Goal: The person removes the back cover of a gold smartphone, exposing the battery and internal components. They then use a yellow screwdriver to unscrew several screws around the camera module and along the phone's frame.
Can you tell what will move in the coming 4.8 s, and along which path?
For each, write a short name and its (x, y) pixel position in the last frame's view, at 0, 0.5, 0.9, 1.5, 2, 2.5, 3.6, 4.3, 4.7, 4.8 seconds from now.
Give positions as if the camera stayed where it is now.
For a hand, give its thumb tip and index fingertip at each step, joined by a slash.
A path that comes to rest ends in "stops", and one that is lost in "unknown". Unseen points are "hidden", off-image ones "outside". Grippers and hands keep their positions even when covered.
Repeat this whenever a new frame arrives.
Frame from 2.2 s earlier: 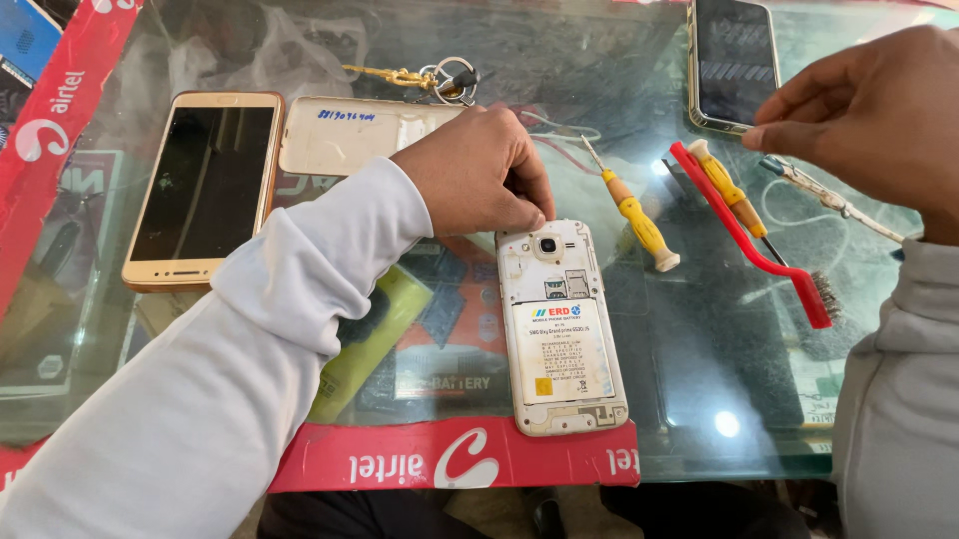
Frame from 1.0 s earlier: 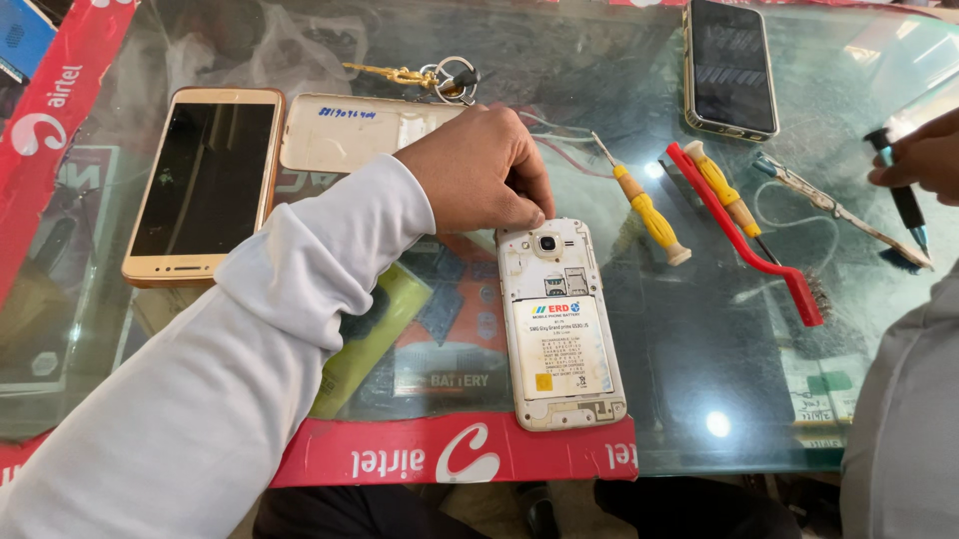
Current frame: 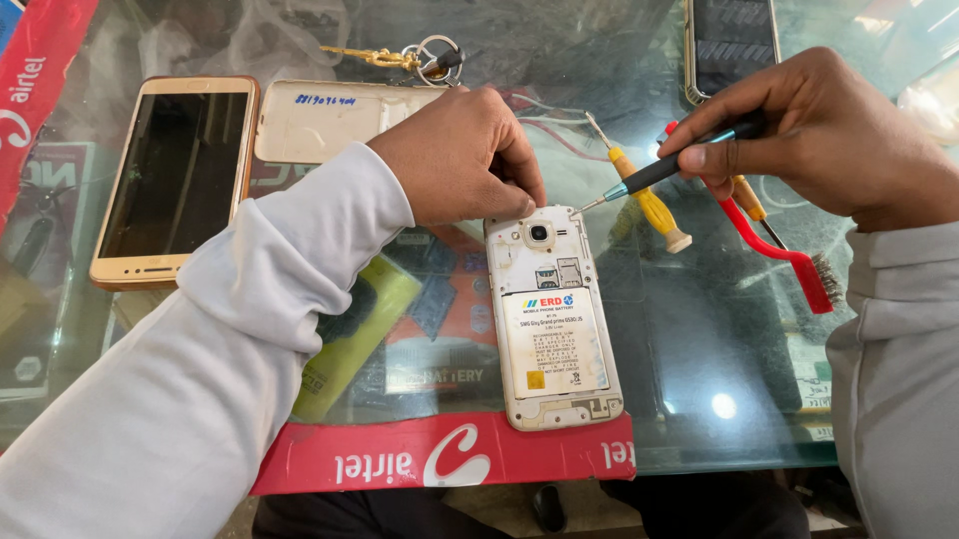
yellow screwdriver with white cap: (644, 195) (644, 195) (644, 195) (644, 195) (644, 195) (644, 195) (636, 98) (639, 98) (620, 101) (619, 98)
black and teal screwdriver: (674, 162) (675, 156) (673, 160) (674, 166) (670, 160) (677, 119) hidden hidden hidden hidden
right hand: (684, 166)/(671, 153) (682, 161)/(669, 147) (681, 168)/(666, 152) (684, 172)/(669, 162) (682, 164)/(665, 150) (703, 110)/(709, 92) (643, 114)/outside (642, 119)/outside (614, 136)/outside (625, 133)/outside

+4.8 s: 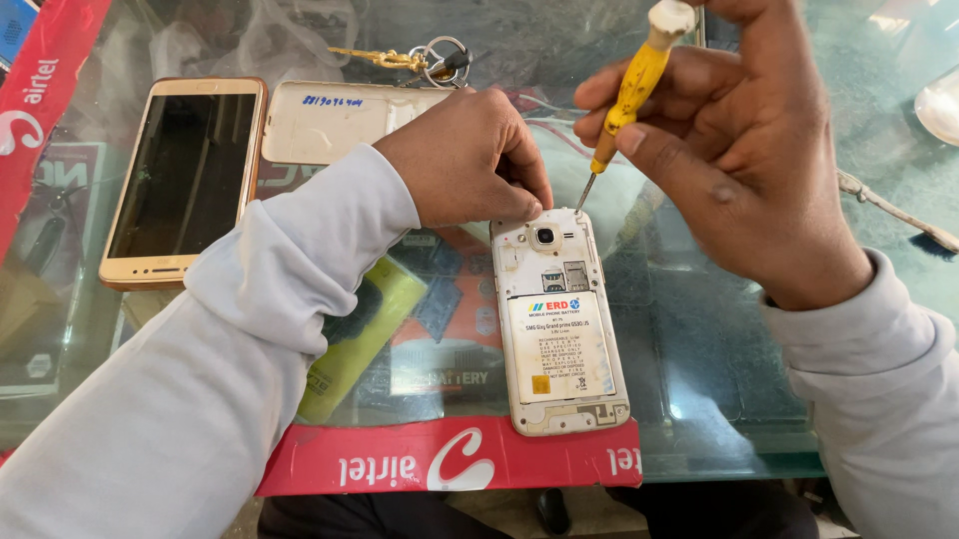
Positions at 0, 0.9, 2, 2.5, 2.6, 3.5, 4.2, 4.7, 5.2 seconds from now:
yellow screwdriver with white cap: (628, 102) (631, 100) (646, 106) (634, 103) (635, 106) (640, 107) (650, 109) (658, 110) (707, 80)
left hand: (531, 212)/(546, 209) (526, 212)/(540, 207) (530, 212)/(541, 207) (530, 213)/(542, 208) (530, 213)/(542, 208) (531, 213)/(543, 208) (532, 212)/(544, 206) (532, 214)/(546, 206) (551, 220)/(573, 216)
right hand: (634, 136)/outside (625, 139)/outside (626, 134)/outside (618, 145)/outside (632, 156)/outside (605, 138)/outside (649, 142)/(690, 5) (651, 132)/outside (718, 116)/(786, 20)

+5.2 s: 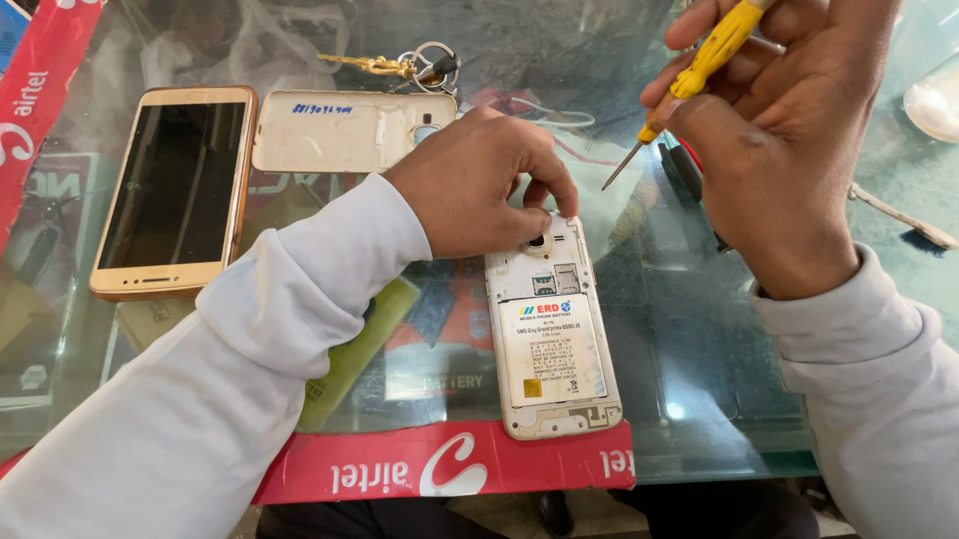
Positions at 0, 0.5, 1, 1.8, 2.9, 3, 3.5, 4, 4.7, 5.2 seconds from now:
yellow screwdriver with white cap: (694, 79) (685, 84) (661, 106) (654, 107) (614, 118) (607, 125) (601, 123) (611, 107) stops
right hand: (707, 115)/(770, 19) (696, 112)/(773, 1) (641, 125)/outside (622, 124)/(676, 20) (586, 152)/(632, 41) (578, 168)/(616, 25) (577, 160)/(626, 15) (593, 140)/(640, 2) (599, 131)/outside (618, 137)/outside

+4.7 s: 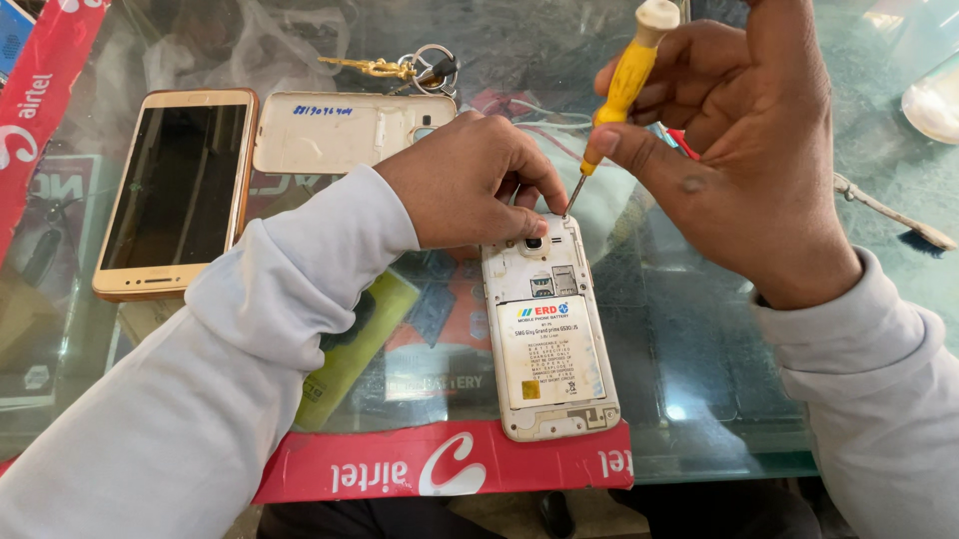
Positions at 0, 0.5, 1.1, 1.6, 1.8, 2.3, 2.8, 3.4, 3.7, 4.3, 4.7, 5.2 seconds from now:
yellow screwdriver with white cap: (614, 108) (615, 112) (629, 112) (637, 118) (637, 117) (642, 110) (660, 109) (658, 119) (660, 127) (655, 127) (668, 111) (677, 76)
left hand: (540, 235)/(553, 216) (533, 214)/(550, 207) (531, 213)/(550, 207) (530, 212)/(549, 208) (530, 215)/(547, 209) (530, 216)/(549, 210) (538, 221)/(551, 213) (536, 222)/(548, 215) (540, 225)/(553, 215) (537, 224)/(547, 218) (536, 224)/(547, 217) (474, 275)/(549, 213)
right hand: (597, 133)/outside (616, 139)/outside (642, 152)/(661, 20) (622, 141)/(651, 4) (605, 137)/outside (628, 130)/outside (634, 124)/(687, 41) (626, 139)/(674, 72) (634, 139)/(685, 64) (629, 139)/(679, 67) (643, 132)/(698, 46) (656, 92)/outside

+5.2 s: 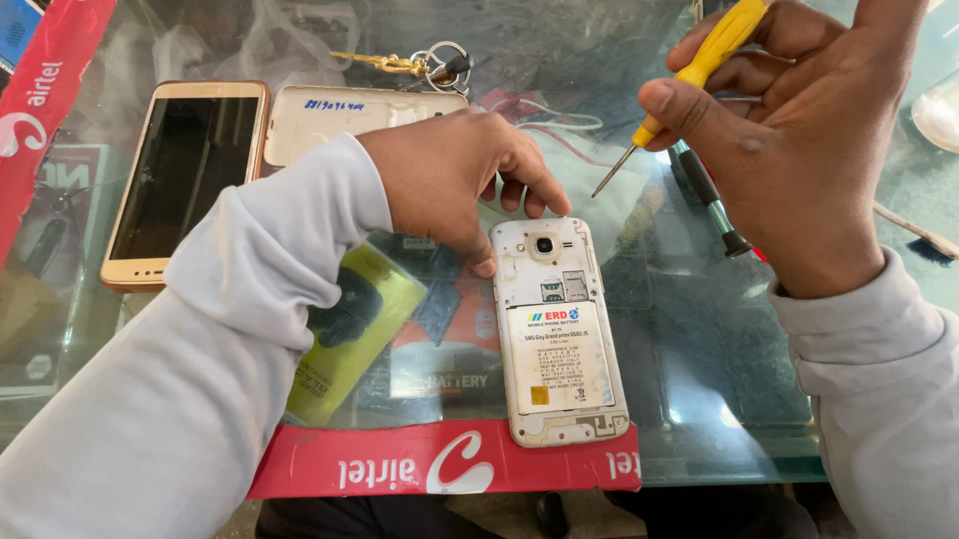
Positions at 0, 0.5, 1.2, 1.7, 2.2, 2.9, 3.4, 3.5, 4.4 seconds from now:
yellow screwdriver with white cap: (691, 79) (634, 115) (575, 113) (567, 123) (564, 124) (549, 140) (560, 141) (562, 135) (590, 140)
white smartphone with exposed battery: (557, 331) (579, 334) stops
left hand: (482, 274)/(558, 213) (505, 276)/(565, 227) (512, 275)/(555, 225) (510, 274)/(555, 224) (508, 275)/(554, 225) (512, 279)/(554, 224) (512, 276)/(551, 222) stops
right hand: (670, 94)/outside (614, 147)/(720, 39) (546, 151)/(644, 23) (540, 156)/(630, 37) (538, 156)/(628, 37) (510, 169)/(614, 52) (541, 162)/(559, 41) (540, 151)/(568, 57) (581, 184)/(570, 175)

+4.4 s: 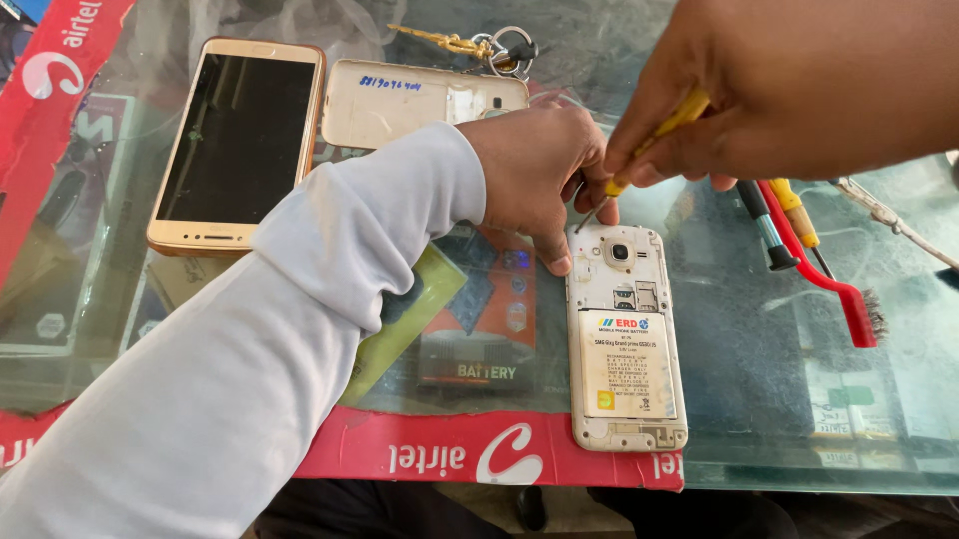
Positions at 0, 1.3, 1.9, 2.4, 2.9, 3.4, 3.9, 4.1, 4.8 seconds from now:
yellow screwdriver with white cap: (653, 142) hidden (630, 186) (613, 199) (621, 190) (630, 174) (632, 172) (636, 160) (634, 161)
left hand: (555, 268)/(595, 227) (555, 266)/(598, 225) (554, 265)/(600, 223) (549, 274)/(603, 214) (551, 268)/(587, 217) (560, 182)/(566, 156) (564, 221)/(571, 175) stops
right hand: (641, 186)/(624, 175) (638, 185)/(670, 171) (676, 159)/(698, 143) (594, 171)/(632, 155) (630, 155)/(668, 113) (612, 147)/(666, 106) (607, 168)/(654, 127) (615, 185)/(654, 158) (621, 180)/(661, 165)

